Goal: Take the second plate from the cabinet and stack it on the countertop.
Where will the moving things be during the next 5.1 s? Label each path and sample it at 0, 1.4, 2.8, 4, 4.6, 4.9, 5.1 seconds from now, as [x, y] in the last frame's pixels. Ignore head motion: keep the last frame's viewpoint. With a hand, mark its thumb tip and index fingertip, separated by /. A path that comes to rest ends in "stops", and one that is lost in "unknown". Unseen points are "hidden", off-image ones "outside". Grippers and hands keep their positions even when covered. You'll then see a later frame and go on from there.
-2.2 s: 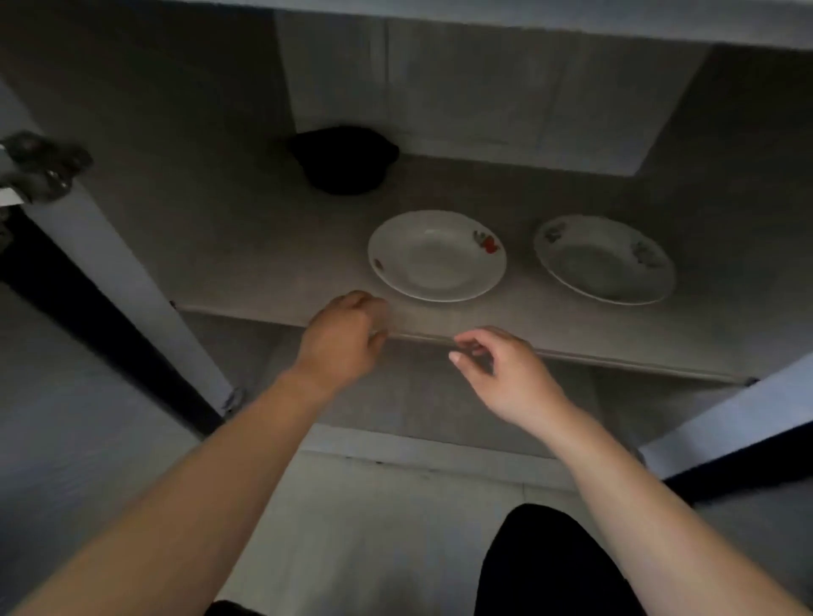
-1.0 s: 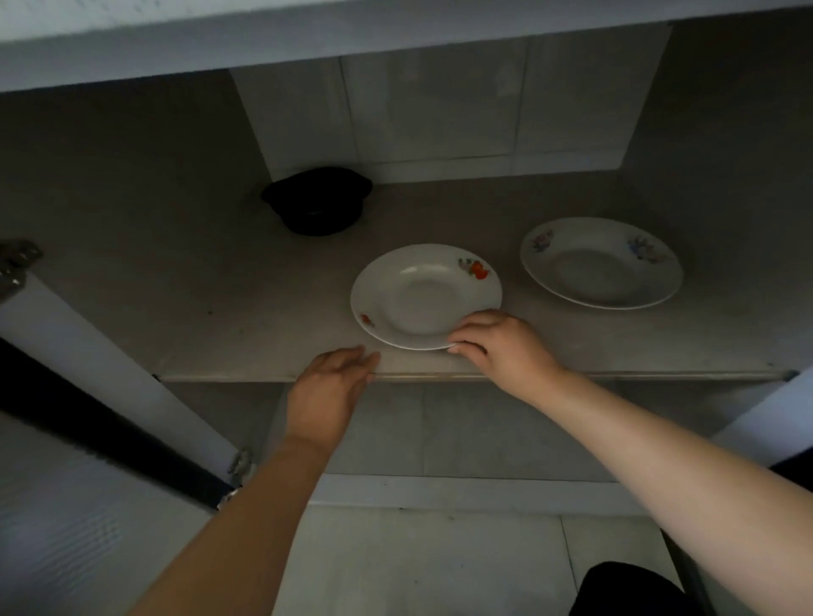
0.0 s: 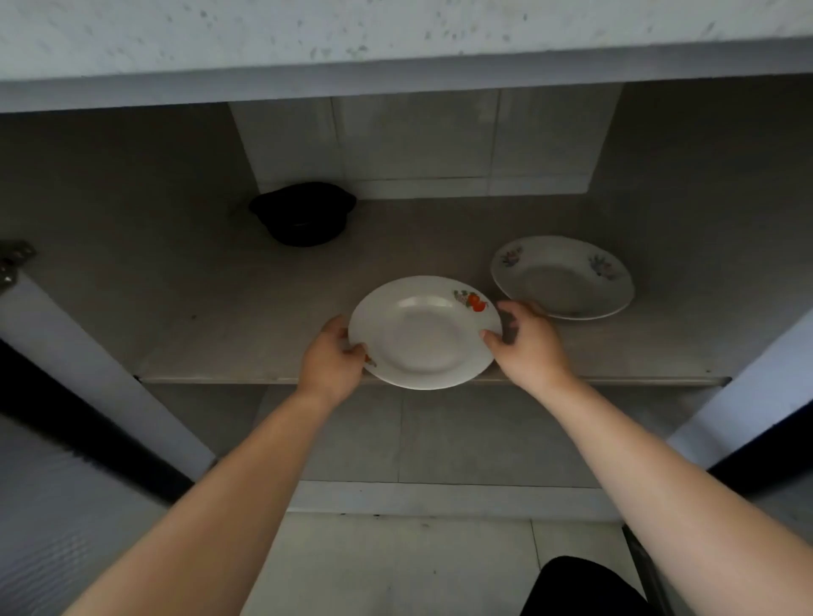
white plate with orange fruit motif: [426, 331] [381, 393] hidden hidden hidden hidden hidden
left hand: [359, 351]/[361, 325] [302, 413]/[301, 366] unknown
right hand: [481, 332]/[492, 308] [452, 380]/[451, 348] unknown

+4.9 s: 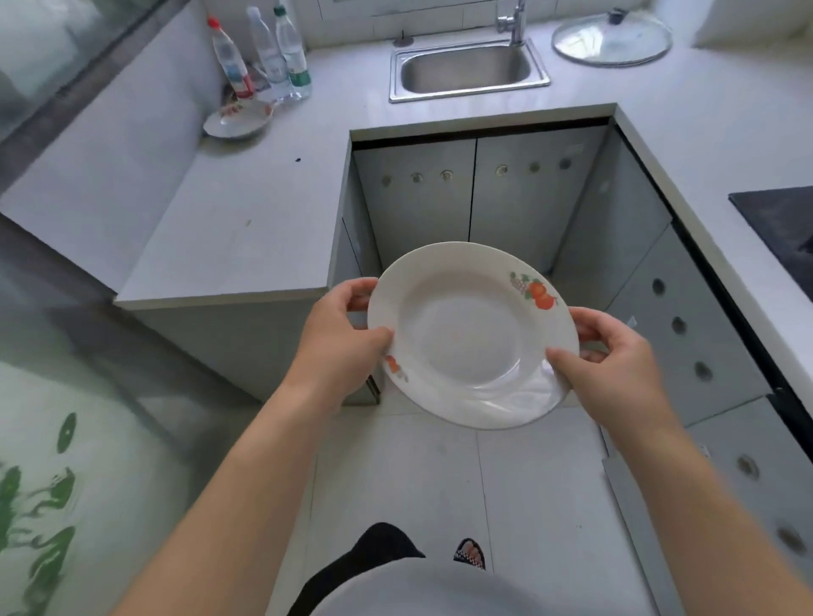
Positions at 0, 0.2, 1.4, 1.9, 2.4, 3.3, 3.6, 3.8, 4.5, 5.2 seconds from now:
white plate with orange fruit motif: [473, 334] [462, 273] [471, 54] [381, 42] [295, 48] [246, 65] [244, 78] [241, 85] [238, 95] [232, 91]
left hand: [386, 329]/[384, 279] [390, 273]/[389, 233] [429, 79]/[422, 63] [348, 65]/[340, 53] [264, 68]/[256, 56] [228, 92]/[218, 89] [231, 108]/[221, 106] [229, 118]/[218, 112] [228, 129]/[215, 124] [229, 126]/[212, 126]
right hand: [548, 347]/[555, 311] [530, 291]/[533, 260] [506, 59]/[502, 45] [413, 40]/[404, 29] [324, 45]/[314, 37] [270, 69]/[257, 68] [268, 81]/[258, 82] [265, 89]/[255, 90] [262, 98]/[253, 98] [270, 111]/[261, 112]

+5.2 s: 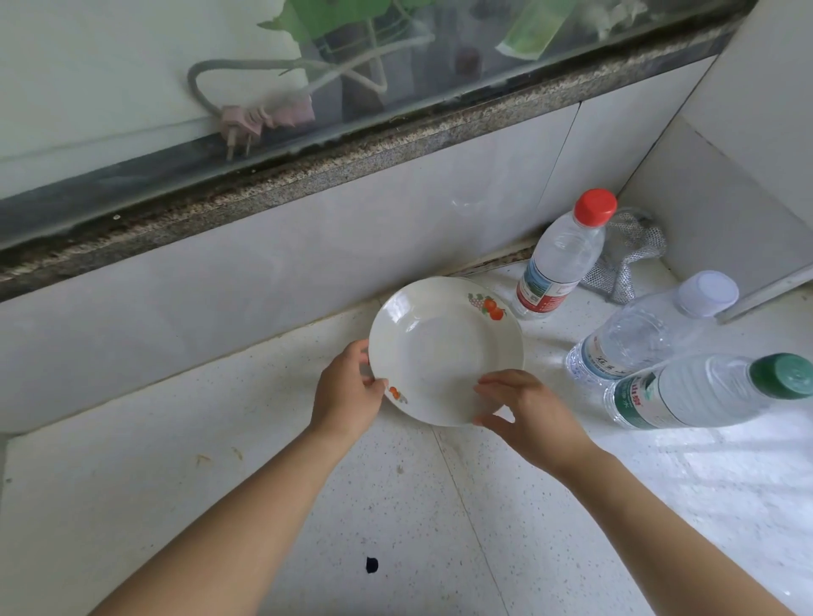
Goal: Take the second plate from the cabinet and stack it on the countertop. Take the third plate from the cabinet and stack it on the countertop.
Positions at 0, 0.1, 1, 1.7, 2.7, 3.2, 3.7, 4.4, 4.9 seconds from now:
white plate with orange fruit motif: [446, 351] [446, 350] [446, 348] [442, 387] hidden hidden hidden hidden hidden
left hand: [383, 375]/[374, 338] [384, 380]/[374, 338] [435, 406]/[435, 382] [346, 487]/[352, 457] outside unknown
right hand: [478, 423]/[476, 393] [475, 427]/[476, 399] [474, 425]/[470, 401] [416, 495]/[416, 447] outside unknown

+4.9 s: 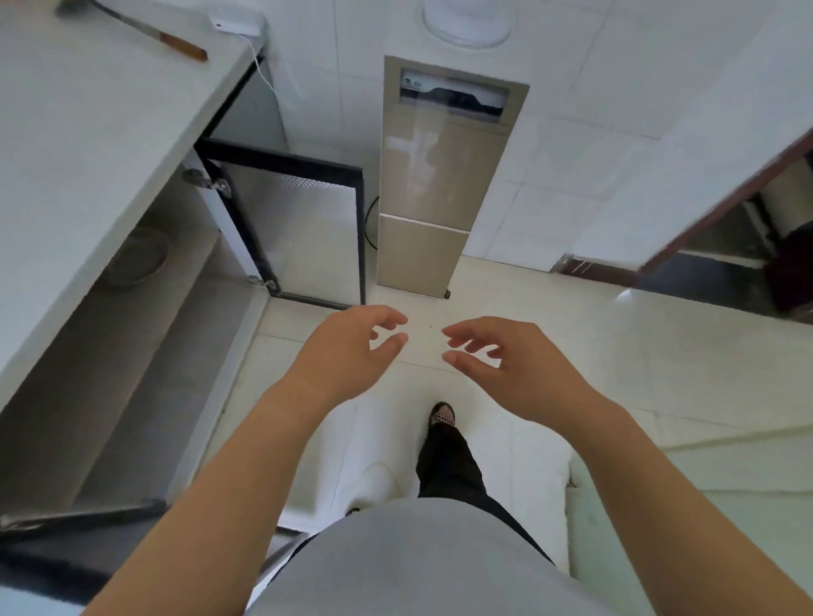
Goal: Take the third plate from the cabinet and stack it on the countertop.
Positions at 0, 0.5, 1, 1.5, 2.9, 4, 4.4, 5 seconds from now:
white plate with pink and blue flowers: [133, 257] [133, 257] [133, 257] [133, 257] [133, 257] [132, 256] [134, 256] [168, 266]
left hand: [408, 329]/[409, 316] [321, 219]/[318, 215] [227, 219]/[225, 217] [153, 154]/[154, 153] [194, 255]/[188, 253] [175, 302]/[154, 294] [176, 300]/[154, 293] [152, 289]/[134, 291]
right hand: [444, 350]/[438, 328] [361, 200]/[349, 196] [268, 175]/[251, 171] [196, 134]/[185, 132] [206, 240]/[200, 238] [165, 266]/[157, 261] [166, 265]/[161, 264] [202, 272]/[197, 271]

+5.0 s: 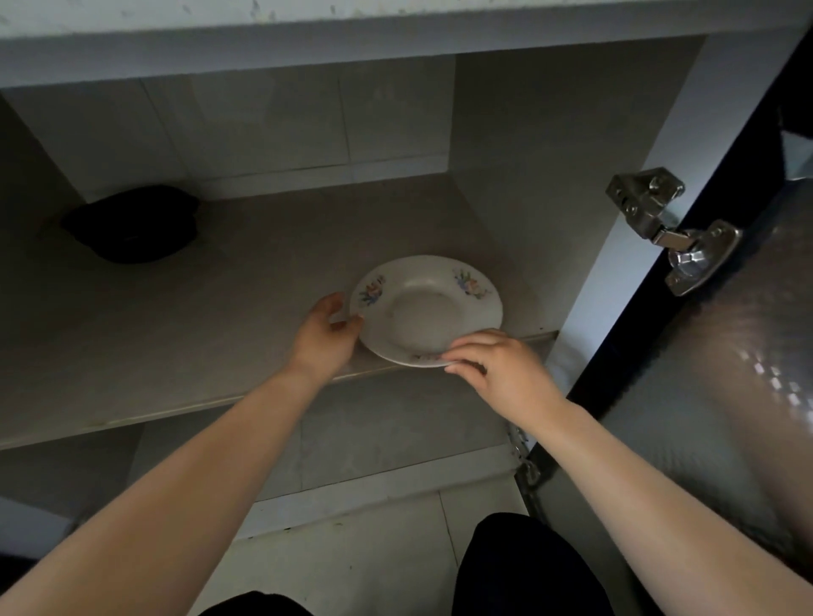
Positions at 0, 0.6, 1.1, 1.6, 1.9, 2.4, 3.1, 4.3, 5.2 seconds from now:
white plate with pink and blue flowers: [426, 310] [416, 320] [413, 331] [411, 349] [395, 364] [301, 402] [38, 521] hidden hidden
left hand: [360, 317]/[345, 298] [363, 352]/[354, 320] [356, 352]/[352, 320] [355, 363]/[345, 331] [333, 385]/[315, 344] [222, 448]/[190, 401] outside unknown
right hand: [446, 369]/[442, 359] [462, 336]/[481, 302] [463, 347]/[472, 313] [469, 363]/[476, 322] [453, 376]/[464, 327] [366, 404]/[367, 353] [168, 482]/[158, 409] unknown

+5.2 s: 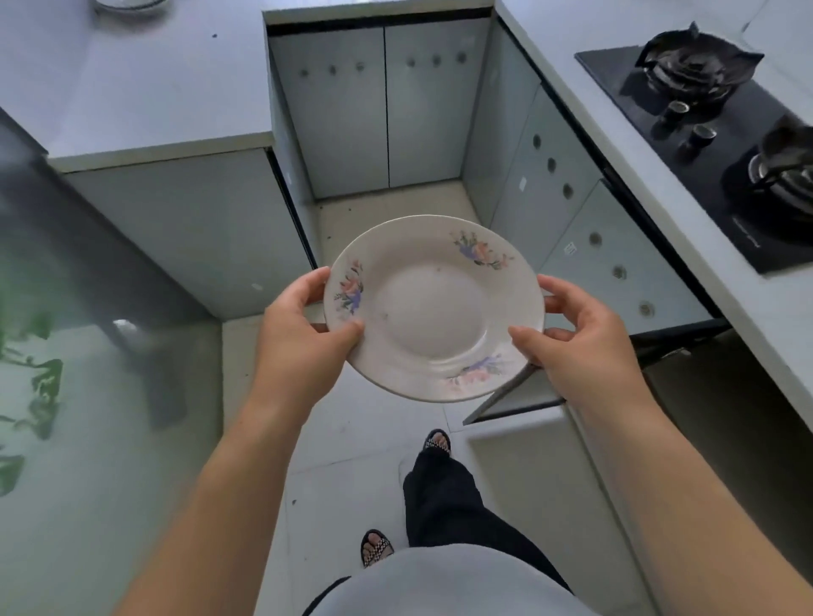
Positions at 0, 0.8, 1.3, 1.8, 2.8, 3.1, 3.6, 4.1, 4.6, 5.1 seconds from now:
white plate with pink and blue flowers: [433, 307] [348, 67] outside outside outside outside outside outside outside outside
left hand: [361, 318]/[334, 263] [299, 74]/[274, 39] outside outside outside outside outside outside outside outside
right hand: [510, 324]/[531, 269] [402, 75]/[411, 47] outside outside outside outside outside outside outside outside

